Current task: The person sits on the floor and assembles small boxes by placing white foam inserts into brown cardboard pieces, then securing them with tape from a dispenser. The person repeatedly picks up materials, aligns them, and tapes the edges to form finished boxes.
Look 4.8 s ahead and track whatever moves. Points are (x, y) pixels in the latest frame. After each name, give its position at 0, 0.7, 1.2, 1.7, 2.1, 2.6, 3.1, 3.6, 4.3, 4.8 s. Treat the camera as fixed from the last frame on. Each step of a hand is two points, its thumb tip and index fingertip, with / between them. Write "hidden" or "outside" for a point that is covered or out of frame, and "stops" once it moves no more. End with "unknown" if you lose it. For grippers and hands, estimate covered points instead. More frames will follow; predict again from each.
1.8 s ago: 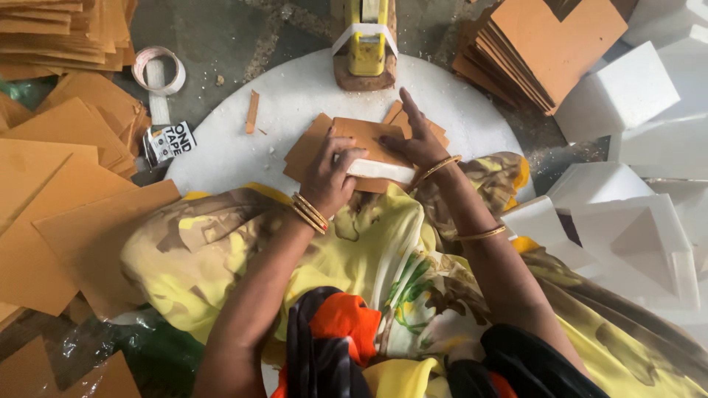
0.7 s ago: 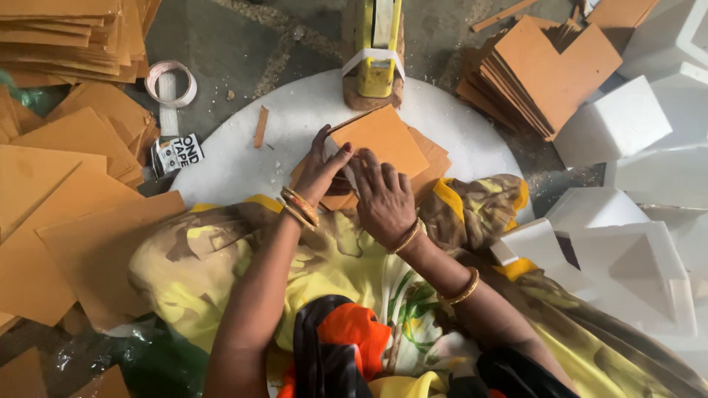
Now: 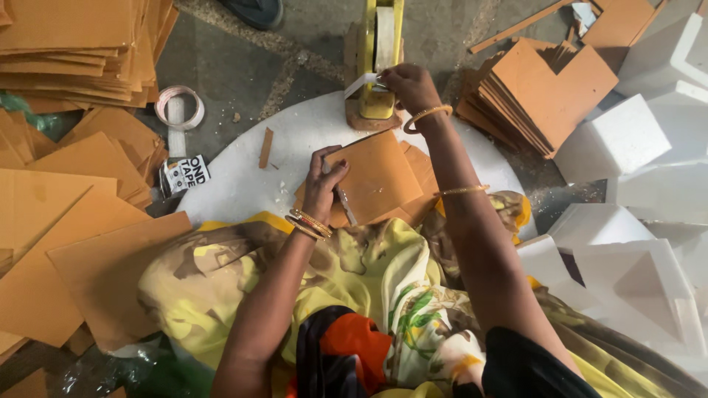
brown cardboard piece: (374, 177) (397, 169) (396, 168) (398, 173) (401, 186) (411, 202) (407, 203) (407, 201) (527, 4) hidden
white foam corner insert: (345, 202) (366, 191) (363, 194) (362, 194) (365, 205) (376, 172) (375, 176) (395, 162) hidden hidden
strip of clear tape: hidden (388, 148) (387, 132) (383, 139) (392, 157) (394, 172) (397, 188) (399, 204) hidden hidden
left hand: (344, 164)/(338, 149) (378, 141)/(372, 131) (388, 155)/(375, 130) (386, 167)/(373, 131) (390, 182)/(380, 147) (394, 237)/(392, 192) (391, 236)/(376, 162) (373, 228)/(387, 158) (338, 208)/(340, 167) (339, 198)/(333, 159)
right hand: (384, 70)/(381, 77) (393, 174)/(401, 134) (395, 184)/(401, 139) (384, 112)/(398, 73) (388, 124)/(397, 76) (412, 176)/(431, 123) (405, 189)/(425, 136) (403, 166)/(398, 166) (582, 33)/(594, 23) (549, 151)/(603, 106)

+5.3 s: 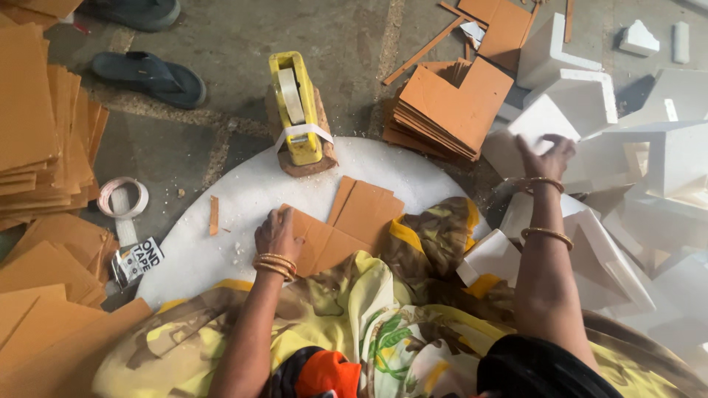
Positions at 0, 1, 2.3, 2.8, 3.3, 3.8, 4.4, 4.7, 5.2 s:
brown cardboard piece: (337, 232) (327, 233) (337, 202) (334, 209) (335, 202) (316, 204) (317, 189) (315, 189) (311, 188)
white foam corner insert: (537, 135) (554, 116) (319, 250) (331, 261) (340, 255) (326, 241) (325, 232) stops
left hand: (302, 239)/(290, 208) (285, 217)/(269, 209) (291, 208)/(288, 211) (334, 249)/(310, 200) (339, 237)/(313, 205) (320, 228)/(296, 195) (322, 225)/(299, 197) (323, 218)/(299, 191) (323, 211)/(296, 193)
right hand: (517, 140)/(547, 134) (535, 146)/(570, 129) (290, 292)/(315, 235) (333, 284)/(324, 269) (352, 194)/(359, 173) (339, 234)/(340, 209) (341, 220)/(342, 196) (338, 219)/(341, 195) (345, 221)/(342, 181)

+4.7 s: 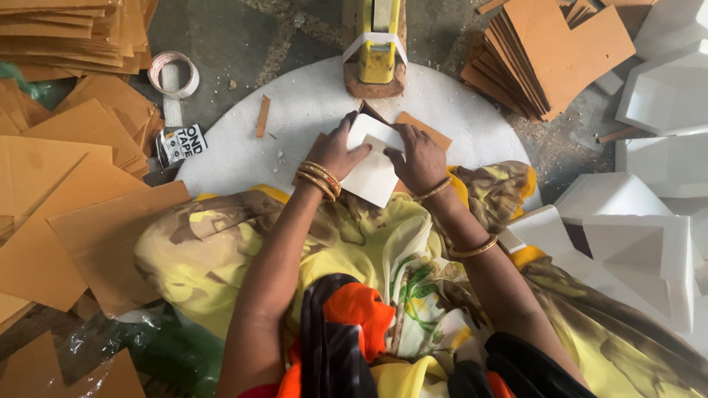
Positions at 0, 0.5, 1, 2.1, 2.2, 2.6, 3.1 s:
brown cardboard piece: (371, 114) (368, 111) (367, 114) (369, 121) (374, 118) (370, 131) (361, 123)
white foam corner insert: (373, 160) (374, 159) (378, 157) (404, 148) (404, 149) (395, 158) (378, 163)
left hand: (370, 147)/(350, 114) (376, 139)/(348, 115) (377, 154)/(354, 120) (351, 116)/(357, 137) (361, 131)/(363, 144) (379, 154)/(369, 139) (376, 154)/(355, 111)
right hand: (386, 152)/(396, 127) (394, 155)/(405, 110) (396, 153)/(408, 128) (431, 143)/(446, 114) (429, 144)/(443, 113) (407, 150)/(416, 122) (391, 155)/(396, 122)

